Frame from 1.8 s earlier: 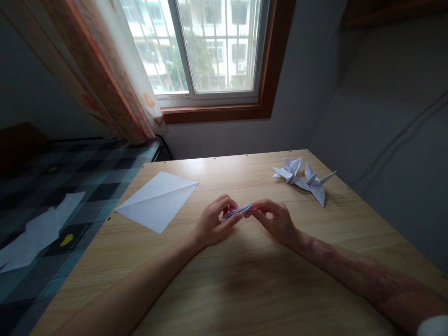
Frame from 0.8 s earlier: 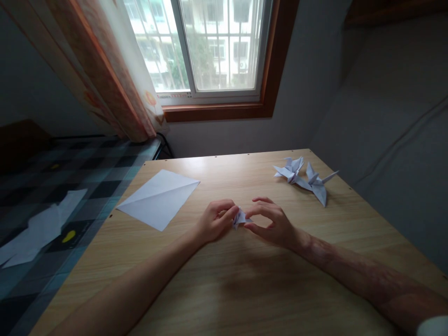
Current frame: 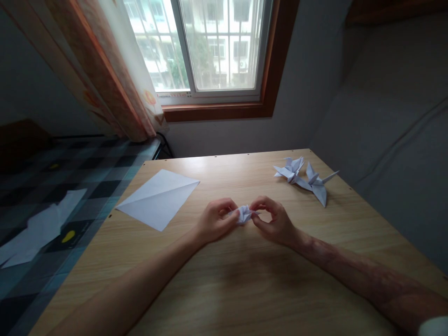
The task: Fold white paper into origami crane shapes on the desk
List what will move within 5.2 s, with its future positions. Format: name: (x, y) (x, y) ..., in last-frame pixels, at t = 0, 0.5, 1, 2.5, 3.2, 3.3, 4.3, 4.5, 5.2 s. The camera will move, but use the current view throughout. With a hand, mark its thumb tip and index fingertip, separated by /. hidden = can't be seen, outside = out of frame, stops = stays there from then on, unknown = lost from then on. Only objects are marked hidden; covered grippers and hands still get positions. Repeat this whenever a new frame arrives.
white origami crane: (244, 215) (241, 211) (243, 206) (242, 204) (244, 203) (243, 203) (244, 207) (244, 207) (243, 212)
left hand: (240, 211)/(238, 218) (241, 213)/(239, 217) (236, 204)/(235, 211) (238, 200)/(235, 205) (241, 208)/(239, 211) (240, 207)/(239, 210) (242, 208)/(241, 209) (240, 207)/(239, 208) (241, 211)/(240, 210)
right hand: (251, 215)/(251, 212) (245, 213)/(252, 208) (252, 206)/(257, 214) (255, 205)/(262, 213) (249, 210)/(250, 210) (249, 211)/(249, 209) (249, 212)/(244, 209) (250, 209)/(243, 207) (248, 210)/(247, 210)

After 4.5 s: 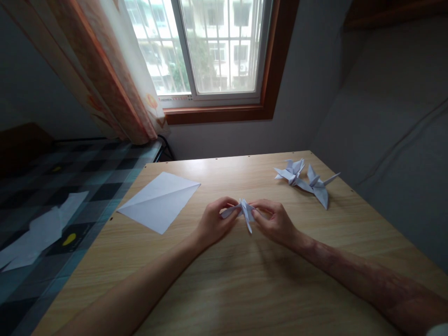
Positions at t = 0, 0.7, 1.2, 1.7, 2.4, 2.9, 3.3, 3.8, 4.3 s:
left hand: (242, 209)/(240, 211) (243, 214)/(242, 213) (242, 216)/(242, 214) (243, 218)/(243, 216) (244, 217)/(238, 210) (241, 220)/(247, 206) (246, 216)/(250, 211) (246, 214)/(244, 211) (244, 212)/(245, 211)
right hand: (251, 212)/(245, 210) (249, 212)/(248, 213) (251, 215)/(251, 210) (248, 217)/(249, 214) (247, 218)/(246, 213) (251, 212)/(254, 211) (251, 214)/(255, 207) (251, 211)/(253, 212) (250, 211)/(250, 210)

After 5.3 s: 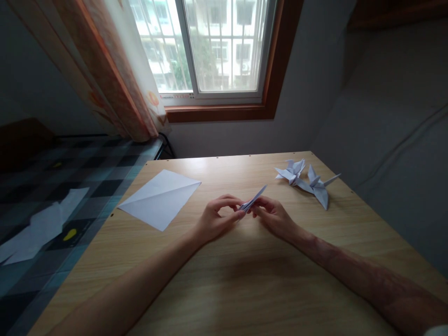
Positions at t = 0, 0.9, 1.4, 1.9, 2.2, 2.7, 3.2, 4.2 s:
white origami crane: (250, 203) (251, 205) (249, 205) (252, 204) (255, 206) (255, 209) (257, 211) (253, 207)
right hand: (250, 208)/(245, 206) (248, 212)/(249, 213) (250, 211)/(249, 215) (249, 212)/(246, 211) (251, 211)/(251, 211) (249, 215)/(248, 213) (250, 216)/(251, 216) (248, 212)/(250, 208)

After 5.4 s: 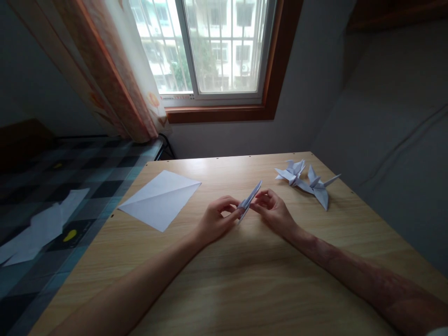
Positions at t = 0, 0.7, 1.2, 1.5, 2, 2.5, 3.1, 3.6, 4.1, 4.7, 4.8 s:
white origami crane: (249, 201) (245, 203) (245, 202) (244, 201) (243, 204) (246, 211) (276, 196) (288, 186) (285, 180) stops
creased white paper sheet: (161, 199) (161, 199) (161, 199) (161, 199) (161, 199) (161, 199) (161, 199) (161, 199) (161, 199) (162, 200) (175, 211)
left hand: (245, 210)/(246, 209) (239, 209)/(240, 208) (235, 209)/(239, 208) (235, 210)/(239, 209) (235, 212)/(238, 211) (236, 212)/(238, 213) (234, 206)/(239, 200) (235, 209)/(238, 205) (235, 211)/(237, 210) (183, 218)/(177, 196) (188, 238)/(188, 207)
right hand: (251, 205)/(257, 199) (253, 207)/(248, 208) (256, 205)/(250, 207) (256, 205)/(249, 206) (255, 206)/(251, 210) (254, 206)/(248, 199) (273, 189)/(276, 194) (287, 185)/(294, 183) (284, 204)/(279, 200) (260, 232)/(247, 219) (259, 232)/(247, 217)

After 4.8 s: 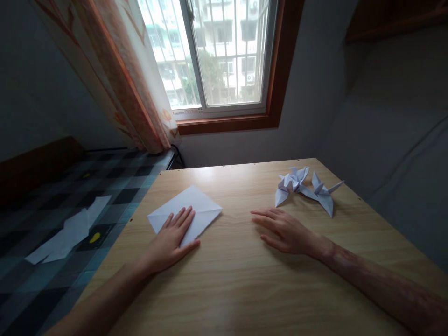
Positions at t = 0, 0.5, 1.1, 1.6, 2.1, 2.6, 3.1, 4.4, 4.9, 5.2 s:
creased white paper sheet: (186, 215) (227, 230) (235, 205) (241, 227) (241, 228) (242, 220) (244, 220) (248, 223) stops
left hand: (197, 241)/(197, 212) (226, 268)/(241, 231) (208, 218)/(211, 224) (219, 230)/(208, 230) (218, 254)/(230, 234) (216, 236)/(224, 232) (221, 221)/(213, 231) (248, 238)/(236, 215) (252, 239)/(244, 213) (252, 241)/(248, 212)
right hand: (264, 237)/(251, 221) (261, 242)/(246, 222) (268, 194)/(267, 199) (266, 226)/(261, 206) (268, 255)/(255, 229) (276, 263)/(259, 227) (269, 217)/(274, 221) (265, 221)/(266, 204) (264, 220)/(262, 205) (264, 222)/(260, 205)

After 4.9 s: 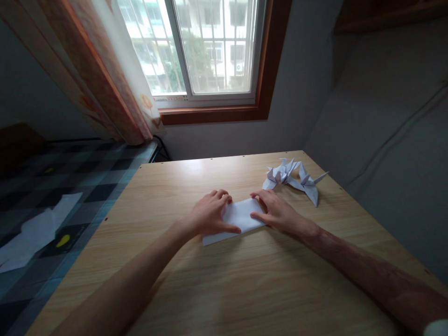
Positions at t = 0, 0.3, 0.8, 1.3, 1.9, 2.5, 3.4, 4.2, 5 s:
creased white paper sheet: (237, 218) (238, 218) (230, 226) (231, 236) (234, 237) (239, 240) (244, 244) (242, 232) (240, 229)
left hand: (240, 233)/(232, 207) (241, 235)/(236, 206) (243, 212)/(238, 216) (241, 203)/(242, 207) (241, 198)/(241, 208) (242, 201)/(245, 211) (244, 204)/(248, 209) (240, 198)/(242, 206) (242, 200)/(243, 208)
right hand: (252, 214)/(250, 199) (252, 215)/(248, 199) (247, 203)/(248, 186) (245, 200)/(248, 201) (245, 200)/(248, 198) (247, 197)/(250, 201) (246, 198)/(249, 201) (249, 194)/(252, 191) (249, 195)/(256, 198)

